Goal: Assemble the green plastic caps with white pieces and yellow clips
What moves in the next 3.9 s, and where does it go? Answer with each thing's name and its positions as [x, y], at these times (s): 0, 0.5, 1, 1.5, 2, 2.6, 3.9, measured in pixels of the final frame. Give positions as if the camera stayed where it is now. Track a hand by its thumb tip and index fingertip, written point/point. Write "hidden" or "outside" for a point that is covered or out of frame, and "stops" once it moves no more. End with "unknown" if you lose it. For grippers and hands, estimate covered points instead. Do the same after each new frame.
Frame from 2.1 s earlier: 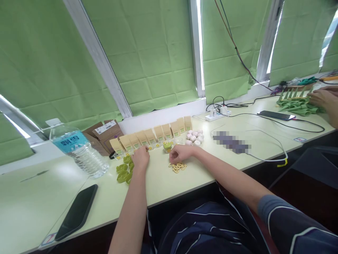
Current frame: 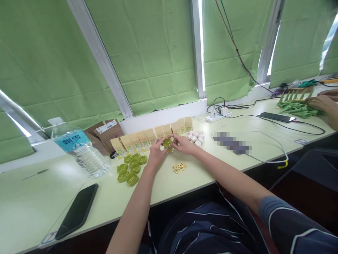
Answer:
right hand: [171, 145]/[168, 139] [169, 146]/[168, 144] [172, 144]/[169, 142] [170, 143]/[169, 143] [171, 145]/[169, 143] [170, 145]/[170, 147] [171, 141]/[170, 136]

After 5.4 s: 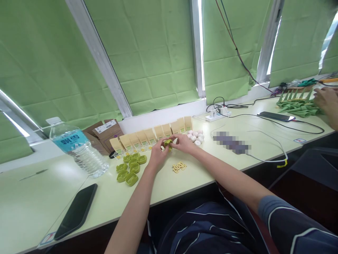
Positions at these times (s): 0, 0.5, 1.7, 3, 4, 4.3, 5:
right hand: [171, 145]/[168, 140] [171, 146]/[167, 141] [170, 145]/[169, 144] [171, 145]/[170, 146] [173, 135]/[171, 136] [181, 134]/[177, 131] [184, 140]/[186, 137]

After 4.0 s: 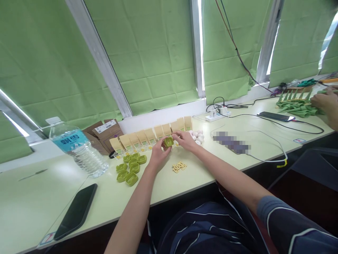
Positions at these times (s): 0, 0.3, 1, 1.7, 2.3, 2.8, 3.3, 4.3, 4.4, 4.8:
right hand: [173, 135]/[171, 136] [181, 134]/[177, 131] [184, 140]/[186, 137] [180, 148]/[186, 143] [171, 139]/[171, 135] [170, 138]/[169, 137] [170, 141]/[173, 139] [170, 143]/[172, 141] [170, 144]/[170, 141] [169, 144]/[168, 141]

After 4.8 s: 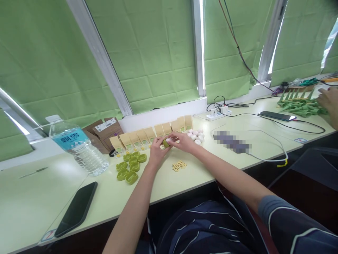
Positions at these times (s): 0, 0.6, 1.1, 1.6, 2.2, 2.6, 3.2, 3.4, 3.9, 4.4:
left hand: [171, 146]/[168, 136] [166, 141]/[168, 136] [166, 140]/[168, 138] [165, 140]/[168, 139] [166, 140]/[167, 139] [166, 140]/[166, 139] [165, 139]/[166, 139] [164, 139]/[166, 138] [167, 143]/[167, 135] [173, 146]/[168, 134]

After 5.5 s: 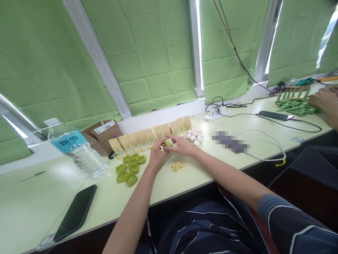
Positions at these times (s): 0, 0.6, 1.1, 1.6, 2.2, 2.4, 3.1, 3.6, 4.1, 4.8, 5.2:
green plastic cap: [168, 143] [164, 143] [162, 142] stops
white rounded piece: [171, 141] [167, 141] [165, 140] stops
left hand: [169, 148]/[168, 139] [169, 146]/[166, 138] [166, 145]/[163, 138] stops
right hand: [167, 148]/[164, 136] [167, 142]/[163, 134] [168, 140]/[163, 135] [174, 136]/[173, 135] [176, 144]/[176, 137] [177, 144]/[177, 137] [177, 142]/[175, 135] [175, 141]/[173, 133] [173, 141]/[169, 133] [172, 143]/[168, 134] [171, 144]/[165, 136]

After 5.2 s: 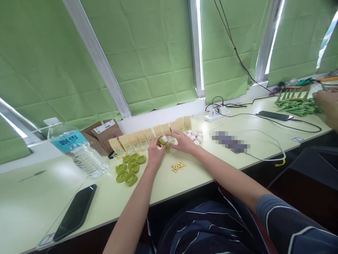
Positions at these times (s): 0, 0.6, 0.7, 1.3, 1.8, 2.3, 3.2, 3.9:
clear plastic dome cover: [173, 140] [172, 140] [172, 140] [172, 140] [172, 140] [172, 139] [171, 140] [166, 138]
right hand: [171, 144]/[165, 136] [170, 144]/[166, 135] [170, 143]/[166, 135] [170, 143]/[165, 135] [169, 143]/[166, 134] [168, 142]/[166, 134] [169, 142]/[167, 136] [171, 138]/[170, 131]

